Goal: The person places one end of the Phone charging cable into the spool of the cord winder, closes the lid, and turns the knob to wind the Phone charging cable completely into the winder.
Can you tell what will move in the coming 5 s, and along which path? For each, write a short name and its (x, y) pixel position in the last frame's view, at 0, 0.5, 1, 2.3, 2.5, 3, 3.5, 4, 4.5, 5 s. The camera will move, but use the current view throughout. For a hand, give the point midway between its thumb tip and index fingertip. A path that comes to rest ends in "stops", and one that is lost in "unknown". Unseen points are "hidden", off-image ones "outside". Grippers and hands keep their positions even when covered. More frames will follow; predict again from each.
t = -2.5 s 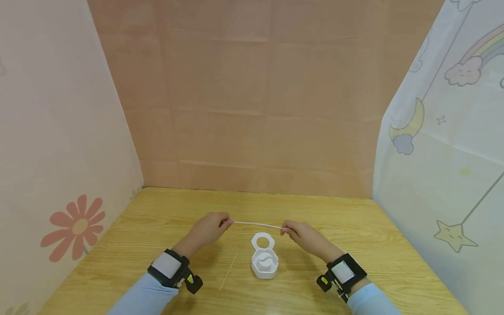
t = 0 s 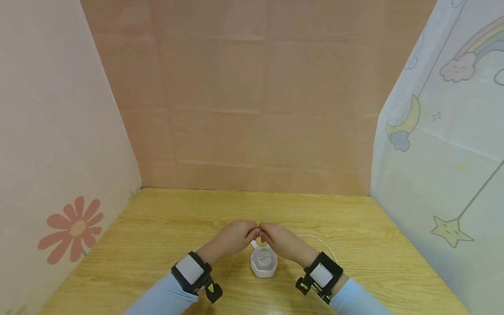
left hand: (261, 238) (253, 236) (215, 230) (269, 239) (265, 240) (248, 233) (237, 231) (238, 231) (256, 237) (253, 240)
right hand: (262, 240) (270, 238) (281, 233) (270, 238) (271, 243) (298, 237) (307, 234) (300, 228) (254, 235) (272, 239)

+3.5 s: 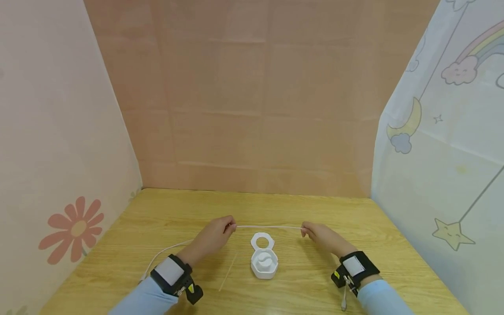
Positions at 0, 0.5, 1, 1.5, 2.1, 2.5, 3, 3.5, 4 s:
white phone charging cable: (260, 227) (258, 227) (255, 231) (262, 233) (270, 228) (270, 228) (265, 231) (261, 235) (275, 238)
left hand: (239, 232) (239, 232) (257, 238) (254, 242) (207, 236) (197, 233) (261, 232) (270, 242) (246, 244)
right hand: (308, 236) (301, 229) (255, 237) (274, 241) (291, 235) (290, 237) (272, 240) (268, 244) (292, 247)

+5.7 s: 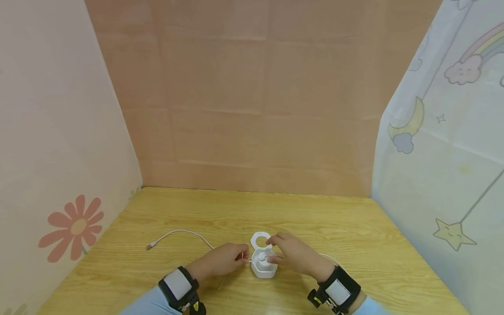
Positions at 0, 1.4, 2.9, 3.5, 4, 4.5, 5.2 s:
white phone charging cable: (252, 261) (251, 262) (273, 255) (274, 256) (277, 259) (278, 260) (214, 245)
left hand: (250, 266) (251, 266) (273, 265) (273, 267) (272, 267) (272, 267) (265, 260)
right hand: (273, 257) (265, 265) (280, 260) (282, 263) (284, 261) (284, 258) (270, 266)

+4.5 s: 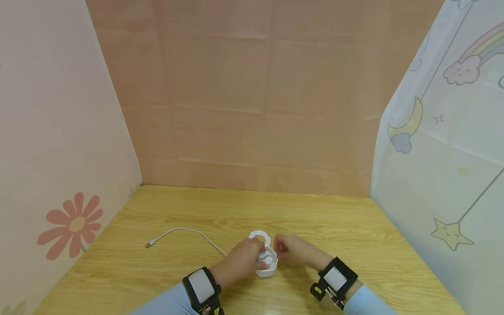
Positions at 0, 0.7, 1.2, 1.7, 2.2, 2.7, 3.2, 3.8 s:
white phone charging cable: (276, 258) (211, 243) (239, 258) (240, 258) (244, 258) (245, 257) (245, 258) (278, 260)
left hand: (269, 265) (262, 258) (189, 234) (173, 232) (223, 220) (235, 213) (259, 248) (268, 264)
right hand: (281, 257) (267, 264) (268, 264) (267, 265) (267, 265) (267, 264) (267, 262) (299, 276)

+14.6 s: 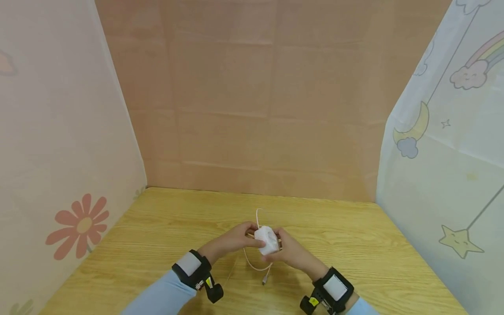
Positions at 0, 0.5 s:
left hand: (266, 237) (268, 247)

